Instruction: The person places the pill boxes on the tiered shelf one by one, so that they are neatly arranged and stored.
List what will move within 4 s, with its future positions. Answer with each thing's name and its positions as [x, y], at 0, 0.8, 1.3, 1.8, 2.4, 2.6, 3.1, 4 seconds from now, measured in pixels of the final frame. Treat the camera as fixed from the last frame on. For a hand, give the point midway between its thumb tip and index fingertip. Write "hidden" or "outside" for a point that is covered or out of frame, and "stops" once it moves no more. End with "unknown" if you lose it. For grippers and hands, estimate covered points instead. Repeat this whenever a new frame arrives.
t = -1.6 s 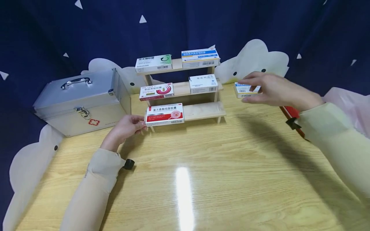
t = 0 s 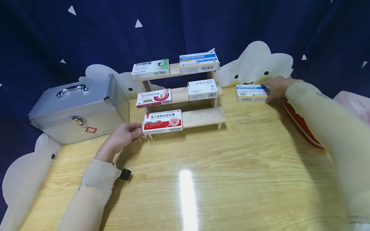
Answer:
blue and white pill box: [252, 93] [252, 94] [258, 94] [259, 118] [241, 148] [235, 147] [223, 127] [209, 116]
right hand: [263, 93] [264, 95] [272, 93] [274, 119] [257, 147] [250, 146] [239, 126] [224, 114]

